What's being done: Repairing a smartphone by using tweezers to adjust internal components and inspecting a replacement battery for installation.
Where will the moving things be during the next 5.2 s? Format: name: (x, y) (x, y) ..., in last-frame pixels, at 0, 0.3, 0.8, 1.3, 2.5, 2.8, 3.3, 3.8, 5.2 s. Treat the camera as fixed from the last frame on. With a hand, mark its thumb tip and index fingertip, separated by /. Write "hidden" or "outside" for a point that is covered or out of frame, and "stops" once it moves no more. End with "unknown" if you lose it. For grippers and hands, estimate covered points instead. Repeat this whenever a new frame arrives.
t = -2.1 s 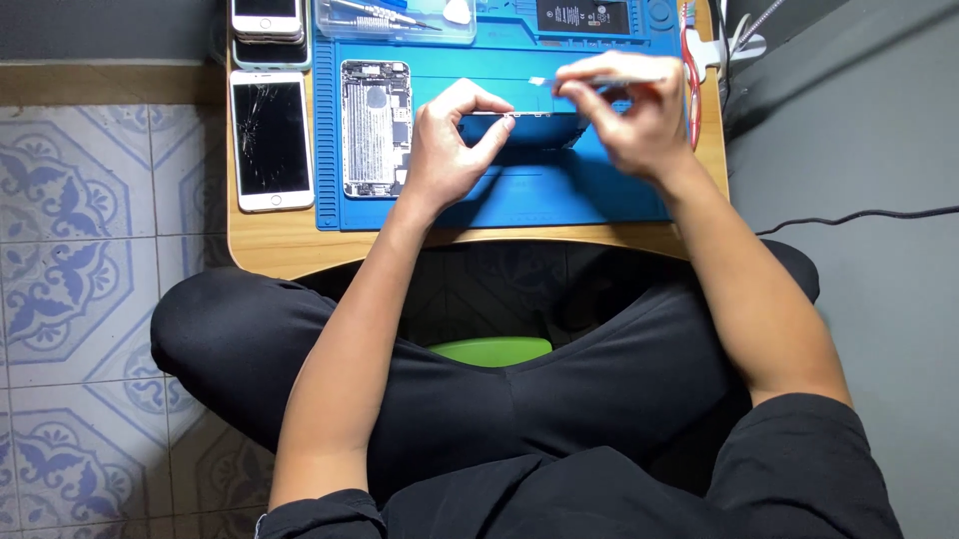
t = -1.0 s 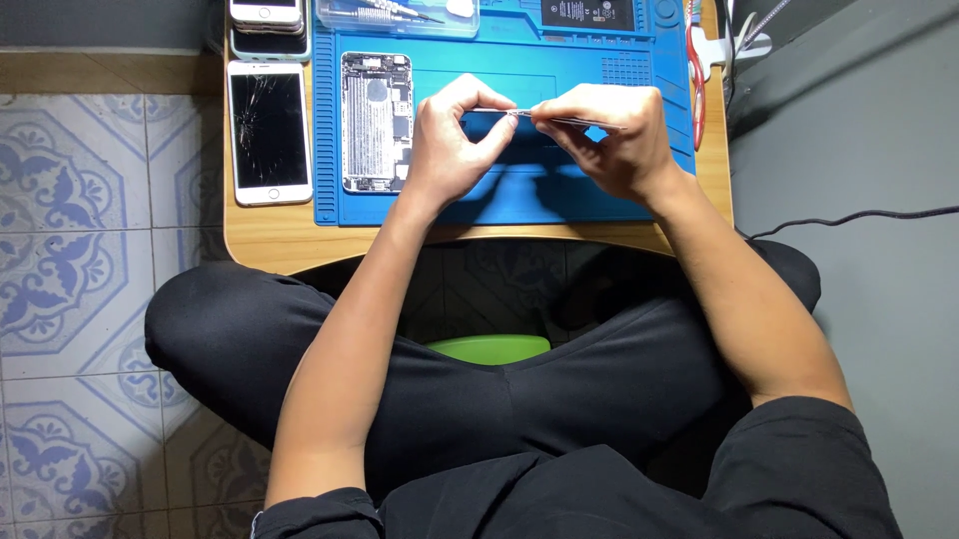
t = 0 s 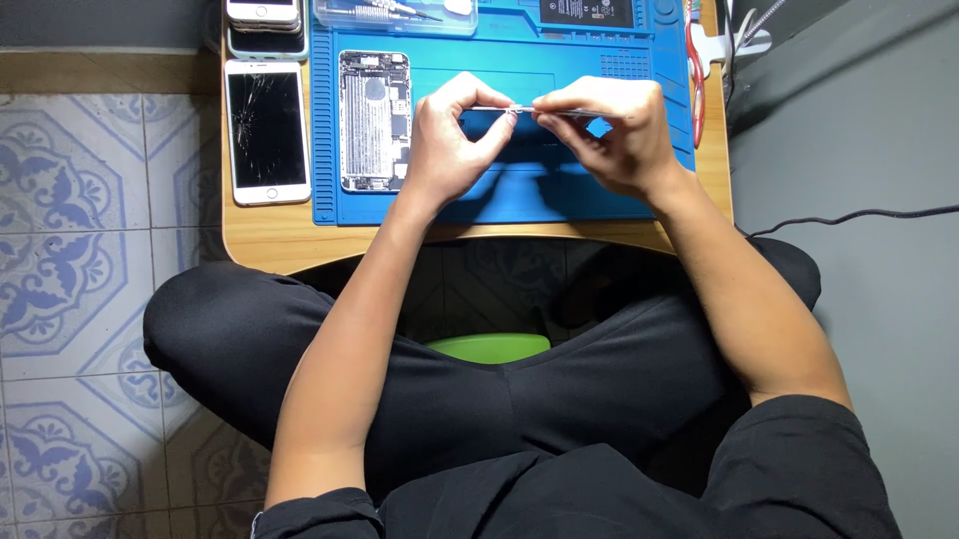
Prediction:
phone screen assembly: (521, 123) (528, 124) (529, 123) (530, 130) (489, 132) (489, 130) (528, 127) (529, 127) (518, 123)
metal tweezers: (574, 112) (666, 34) hidden hidden (641, 87) stops
blue screwdriver: (385, 4) (385, 4) (385, 4) (385, 4) (385, 4) (385, 4) (603, 55) (588, 49) (540, 68)
right hand: (536, 120)/(532, 108) (631, 32)/(630, 18) (657, 70)/(650, 58) (633, 69)/(646, 47) outside/(419, 0) outside (596, 47)/(594, 42) (579, 76)/(596, 15) (513, 98)/(555, 38)

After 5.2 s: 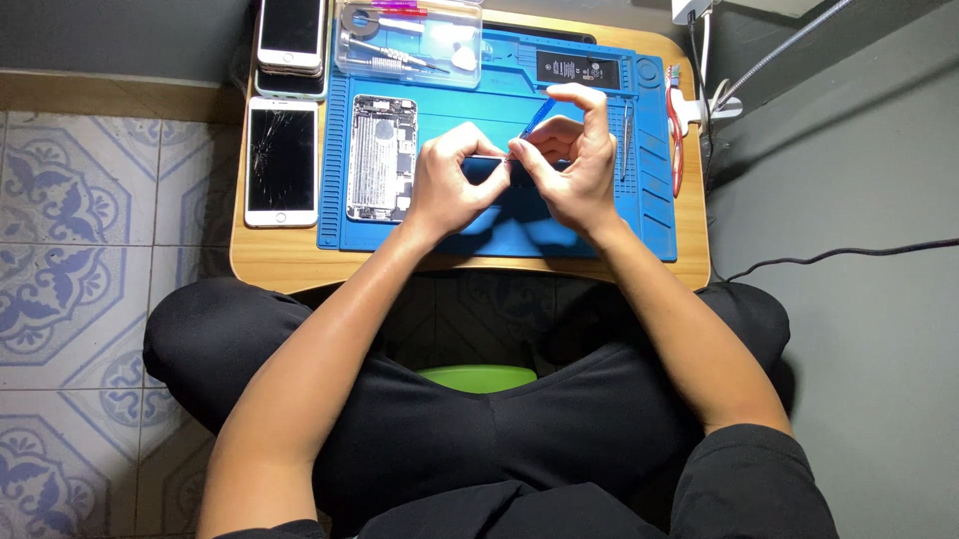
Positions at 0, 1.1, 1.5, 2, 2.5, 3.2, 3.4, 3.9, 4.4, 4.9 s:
blue screwdriver: (535, 121) (532, 124) (530, 127) (524, 129) (515, 132) stops
right hand: (511, 146)/(548, 98) (509, 147)/(548, 101) (512, 147)/(546, 103) (522, 136)/(538, 110) (519, 116)/(519, 106) (519, 124)/(520, 114) (503, 125)/(522, 125) (511, 122)/(517, 113) (504, 131)/(518, 123) (503, 133)/(519, 123)

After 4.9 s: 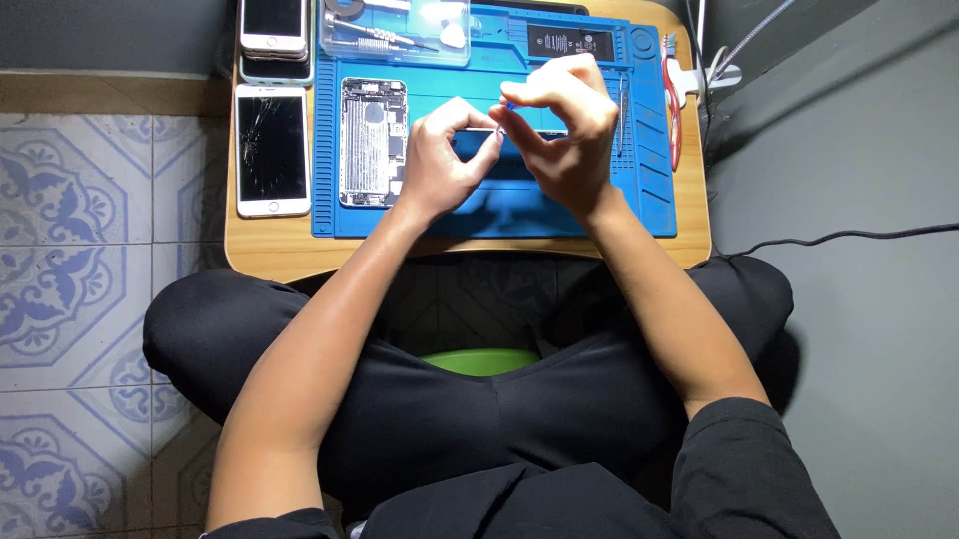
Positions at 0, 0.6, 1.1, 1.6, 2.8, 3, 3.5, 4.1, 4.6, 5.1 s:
blue screwdriver: (506, 108) (585, 74) (587, 136) (561, 147) (563, 143) (565, 141) (565, 140) (567, 140) (565, 141) (604, 86)
left hand: (496, 132)/(494, 134) (499, 136)/(495, 141) (499, 138)/(496, 137) (519, 141)/(508, 138) (513, 136)/(503, 134) (512, 133)/(504, 130) stops
right hand: (492, 107)/(507, 96) (590, 61)/(594, 31) (561, 144)/(569, 138) (535, 152)/(542, 147) (551, 155)/(546, 152) (546, 152)/(545, 153) (548, 152)/(546, 153) (542, 156)/(546, 150) (547, 152)/(546, 153) (583, 88)/(571, 73)

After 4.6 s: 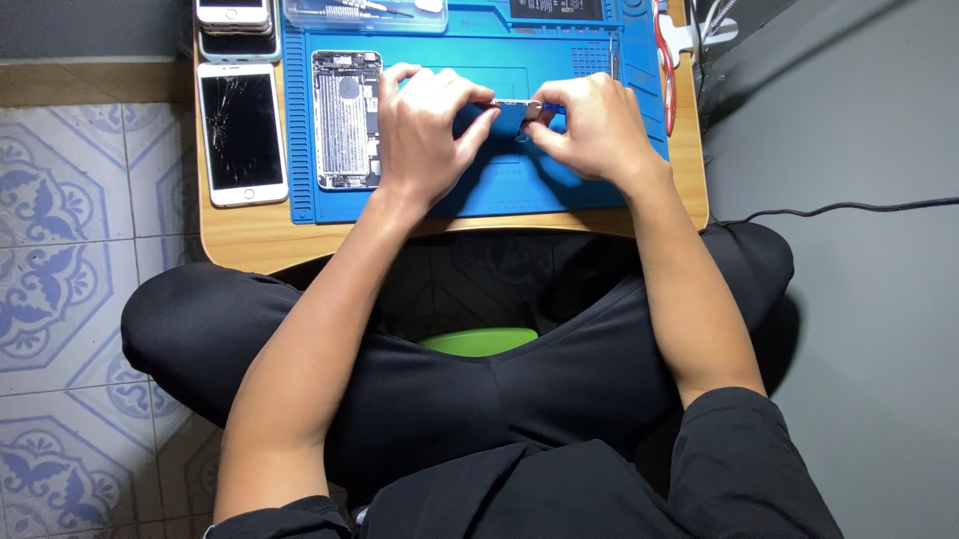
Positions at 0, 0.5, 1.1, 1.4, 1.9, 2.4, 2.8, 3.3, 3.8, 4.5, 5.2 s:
metal tweezers: (611, 60) (611, 60) (611, 60) (611, 60) (611, 60) hidden hidden hidden (612, 97) (623, 28) (629, 39)
blue screwdriver: (553, 109) (592, 46) outside outside stops
left hand: (495, 105)/(486, 102) (490, 102)/(489, 96) (486, 112)/(485, 101) (484, 117)/(467, 109) (481, 120)/(460, 112) (493, 108)/(485, 101) stops
right hand: (535, 123)/(534, 123) (570, 50)/(556, 34) outside outside outside outside (598, 71)/(599, 67) (617, 73)/(616, 69) (623, 98)/(610, 91) (607, 44)/(612, 38) (621, 39)/(623, 39)

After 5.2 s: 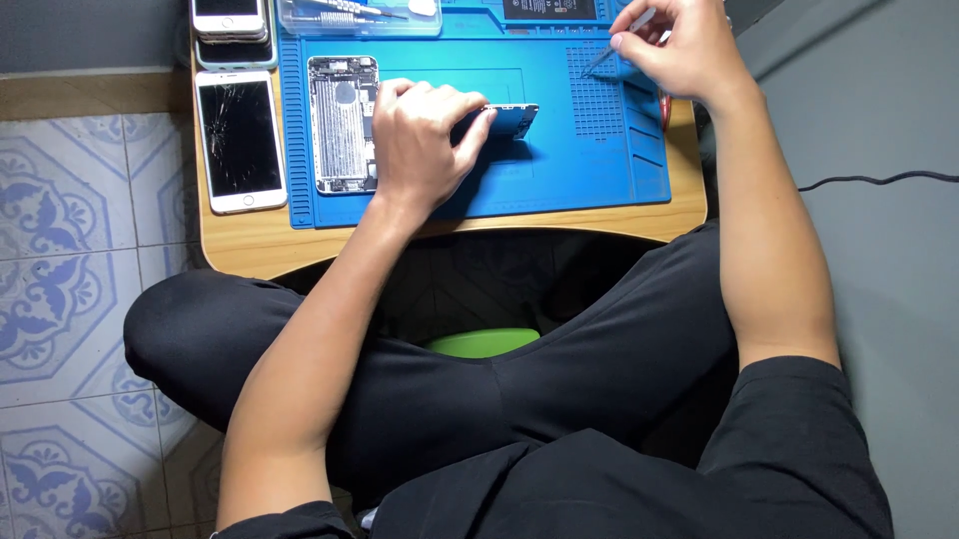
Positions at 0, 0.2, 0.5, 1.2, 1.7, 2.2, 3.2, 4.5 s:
metal tweezers: (623, 37) (622, 36) (623, 35) (617, 38) (618, 35) (608, 14) (599, 0) (574, 50)
right hand: (615, 38)/(617, 38) (613, 47)/(616, 37) (610, 42)/(615, 40) (603, 62)/(606, 59) (600, 58)/(601, 55) (594, 17)/(591, 27) (577, 9)/(575, 24) (550, 59)/(552, 61)

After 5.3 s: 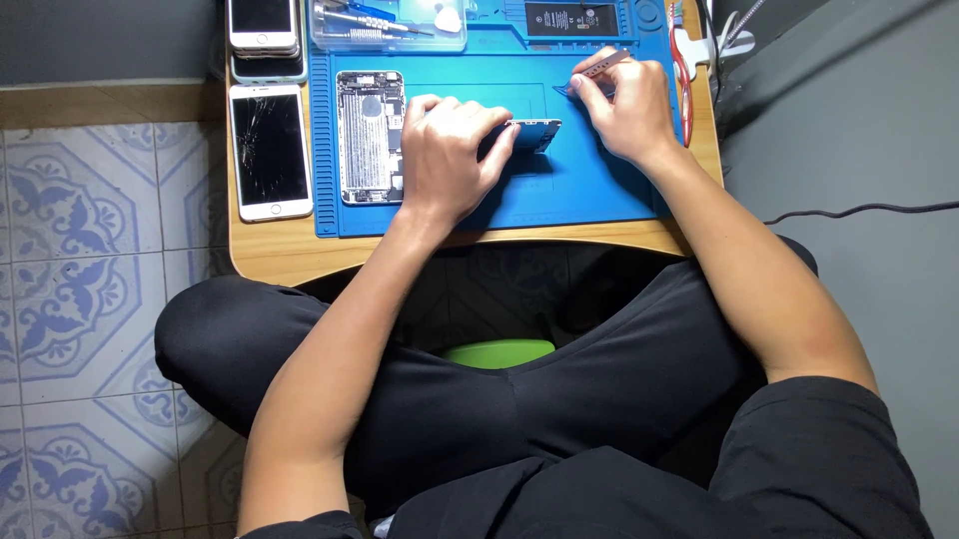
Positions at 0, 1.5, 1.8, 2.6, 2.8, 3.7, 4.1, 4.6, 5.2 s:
metal tweezers: (598, 69) (605, 70) (605, 69) (591, 79) (588, 95) (570, 115) (571, 115) (572, 115) (612, 63)
right hand: (571, 76)/(572, 78) (579, 73)/(583, 73) (580, 72)/(582, 74) (562, 81)/(563, 77) (558, 101)/(559, 91) (544, 128)/(542, 110) (545, 130)/(542, 112) (546, 127)/(541, 111) (588, 70)/(584, 66)

